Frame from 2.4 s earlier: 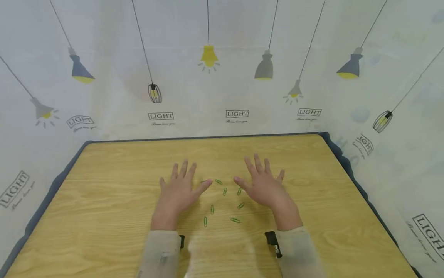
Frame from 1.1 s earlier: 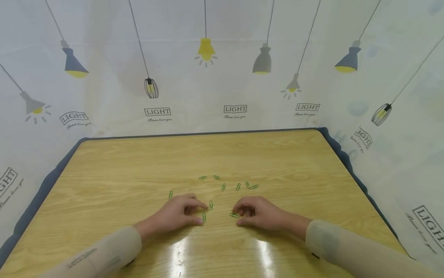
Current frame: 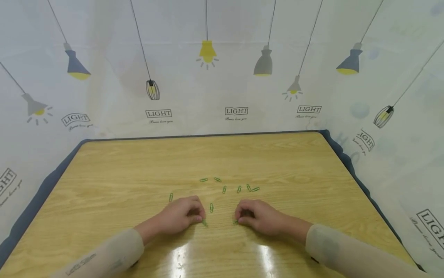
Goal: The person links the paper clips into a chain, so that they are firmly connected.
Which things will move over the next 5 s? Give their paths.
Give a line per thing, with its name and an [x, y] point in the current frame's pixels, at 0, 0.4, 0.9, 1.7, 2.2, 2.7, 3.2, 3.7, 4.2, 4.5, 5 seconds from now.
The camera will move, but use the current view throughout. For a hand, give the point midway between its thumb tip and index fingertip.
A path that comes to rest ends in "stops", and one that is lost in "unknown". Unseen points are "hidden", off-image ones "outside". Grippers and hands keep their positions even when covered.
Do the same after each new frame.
green paper clip: [205, 223] [206, 210] [211, 204] [216, 198] [217, 199] [217, 199] [218, 200] [220, 198] [221, 196] hidden hidden
green paper clip: [236, 222] [236, 204] [233, 195] [220, 197] [220, 197] [220, 197] [221, 198] [222, 195] stops
left hand: [204, 215] [206, 204] [213, 197] [217, 194] [217, 195] [218, 194] [217, 195] [221, 194] [225, 193] stops
right hand: [237, 217] [236, 200] [232, 190] [222, 190] [221, 192] [222, 191] [222, 193] [224, 189] [227, 189] stops

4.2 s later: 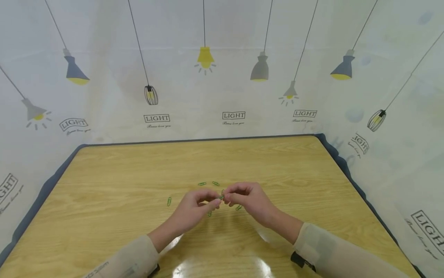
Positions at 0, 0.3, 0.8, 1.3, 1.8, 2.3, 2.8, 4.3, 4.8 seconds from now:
green paper clip: [239, 208] [239, 208] [239, 208] [239, 208] [238, 210] [230, 189] [225, 195] [223, 191] [224, 187]
left hand: [223, 196] [223, 197] [224, 196] [221, 194] [222, 195] [222, 196] [225, 198] [221, 193] [222, 186]
right hand: [225, 192] [224, 194] [226, 194] [238, 200] [240, 206] [230, 185] [227, 190] [226, 187] [230, 182]

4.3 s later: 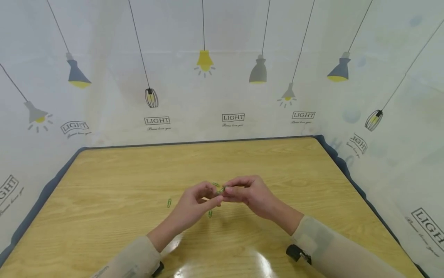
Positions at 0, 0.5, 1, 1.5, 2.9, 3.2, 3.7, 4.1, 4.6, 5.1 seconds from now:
green paper clip: hidden hidden hidden [216, 198] [207, 198] [207, 198] [207, 198] [206, 198] [215, 199] [214, 200]
green paper clip: [223, 189] [224, 186] [221, 186] [224, 185] [215, 184] [216, 184] [215, 184] [214, 184] [217, 186] hidden
green paper clip: hidden hidden [253, 193] [252, 194] [225, 165] [217, 176] [217, 181] [220, 182] stops
left hand: [222, 193] [222, 186] [221, 187] [223, 187] [213, 185] [215, 184] [215, 184] [212, 184] [218, 189] [222, 182]
right hand: [226, 186] [230, 182] [249, 177] [253, 189] [227, 165] [220, 174] [218, 178] [221, 179] stops

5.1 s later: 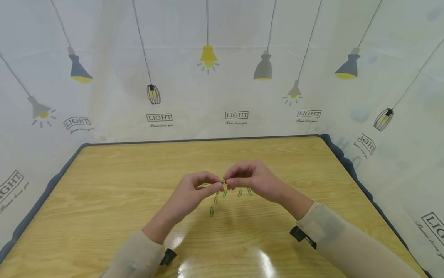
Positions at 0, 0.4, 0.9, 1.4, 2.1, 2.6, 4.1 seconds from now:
green paper clip: [250, 192] [250, 192] [250, 192] [250, 191] [251, 190] [253, 193] [225, 181]
right hand: [226, 180] [233, 178] [246, 177] [248, 186] [249, 187] [254, 189] [226, 177]

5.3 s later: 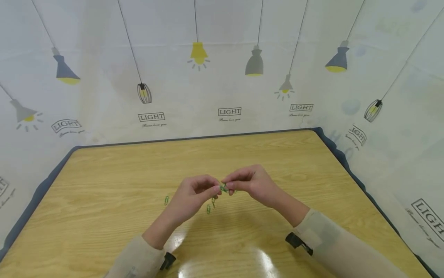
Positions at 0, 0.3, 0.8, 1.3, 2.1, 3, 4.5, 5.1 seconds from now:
right hand: [225, 182] [228, 183] [229, 183] [227, 182] [232, 175] [234, 182] [237, 187] [237, 179]

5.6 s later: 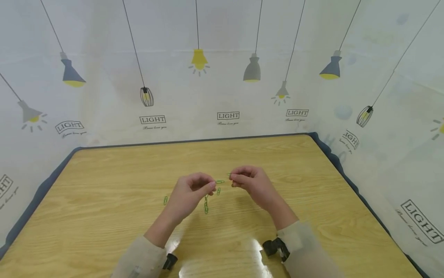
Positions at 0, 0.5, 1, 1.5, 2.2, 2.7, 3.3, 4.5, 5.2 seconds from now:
green paper clip: [206, 205] [208, 206] [211, 207] [210, 207] [208, 205] [207, 204] [223, 209] [217, 209] [200, 200]
green paper clip: [206, 199] [209, 202] [211, 203] hidden hidden hidden [222, 204] [215, 202] hidden
green paper clip: [230, 175] [234, 181] [227, 186] [226, 186] [226, 187] [227, 186] [224, 182] [221, 182] [211, 179]
right hand: [231, 174] [235, 179] [229, 183] [229, 184] [229, 185] [231, 183] [228, 182] [224, 181] [216, 178]

